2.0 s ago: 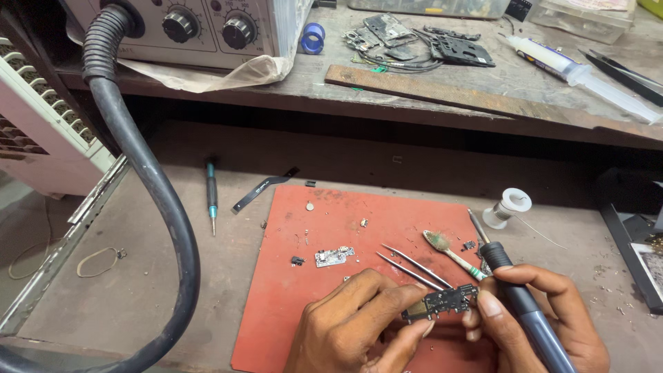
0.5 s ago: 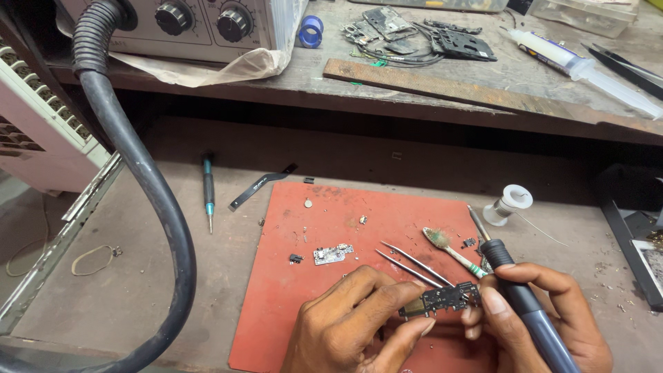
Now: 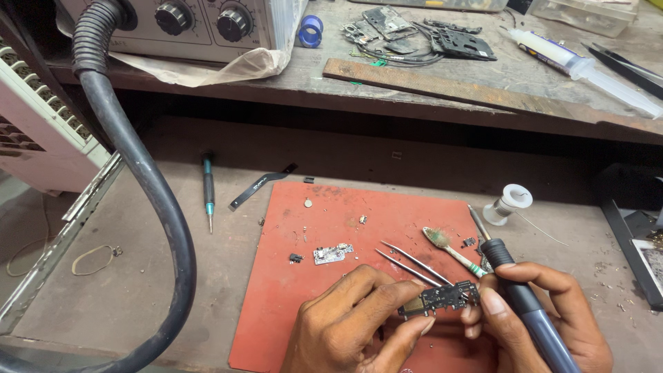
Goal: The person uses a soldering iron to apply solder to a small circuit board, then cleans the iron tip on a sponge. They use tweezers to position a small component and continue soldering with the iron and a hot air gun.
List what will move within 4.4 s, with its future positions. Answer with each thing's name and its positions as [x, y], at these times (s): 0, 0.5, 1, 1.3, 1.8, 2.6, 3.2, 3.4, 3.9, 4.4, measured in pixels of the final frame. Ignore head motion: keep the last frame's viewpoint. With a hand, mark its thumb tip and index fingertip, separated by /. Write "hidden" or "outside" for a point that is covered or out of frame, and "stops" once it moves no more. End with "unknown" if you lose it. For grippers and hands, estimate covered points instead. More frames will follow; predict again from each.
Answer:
small black circuit board: [439, 299] [440, 299] [440, 301] [443, 300] [436, 291] [419, 282] [409, 278] [409, 279] [407, 282] [404, 286]
soldering iron with blue and black handle: [517, 291] [515, 292] [516, 294] [519, 294] [522, 295] [538, 302] [547, 319] [544, 323] [541, 327] [536, 328]
left hand: [423, 322]/[415, 294] [422, 321]/[420, 292] [431, 324]/[427, 293] [432, 321]/[428, 291] [426, 311]/[425, 281] [416, 301]/[415, 267] [405, 296]/[404, 264] [404, 296]/[402, 264] [399, 297]/[404, 266] [407, 308]/[404, 268]
right hand: [493, 295]/[504, 272] [491, 296]/[502, 273] [487, 299]/[501, 275] [496, 298]/[506, 272] [507, 303]/[507, 277] [529, 297]/[529, 285] [557, 311]/[552, 311] [552, 315]/[546, 311] [545, 319]/[540, 309] [541, 316]/[541, 319]

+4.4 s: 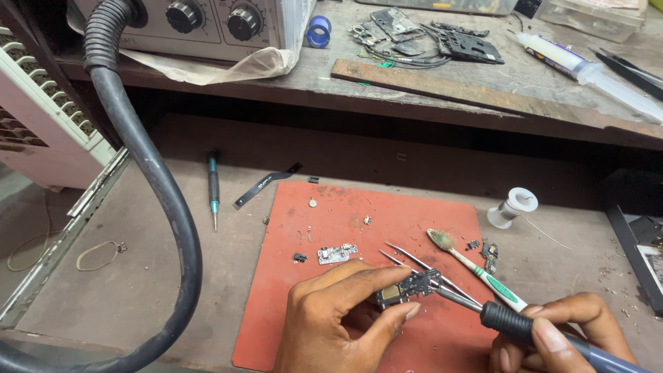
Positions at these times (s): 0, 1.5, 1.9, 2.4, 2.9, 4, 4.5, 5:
small black circuit board: [407, 288] [405, 284] [401, 282] [397, 277] stops
soldering iron with blue and black handle: [539, 333] [538, 330] [533, 331] [536, 331] [542, 327] [538, 323] [533, 322] [531, 321]
left hand: [410, 310]/[408, 270] [401, 302]/[407, 267] [399, 299]/[404, 267] [396, 296]/[400, 263] [392, 298]/[391, 262] stops
right hand: [544, 321]/[545, 324] [541, 312]/[541, 313] [529, 321]/[533, 316] [523, 330]/[533, 304] [532, 316]/[540, 306] [529, 313]/[536, 301] [521, 315]/[530, 299] [518, 313]/[527, 300]

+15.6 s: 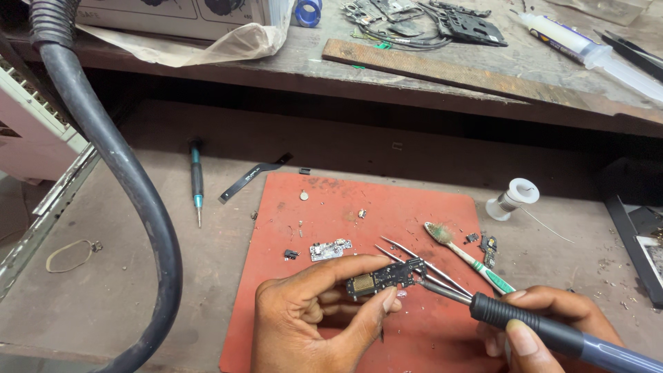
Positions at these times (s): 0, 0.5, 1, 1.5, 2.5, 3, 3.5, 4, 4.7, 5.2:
right hand: [513, 318]/[524, 301] [512, 320]/[523, 302] [512, 318]/[523, 300] [515, 320]/[525, 305] [520, 315]/[534, 297] [522, 319]/[543, 299] [512, 321]/[530, 306] stops

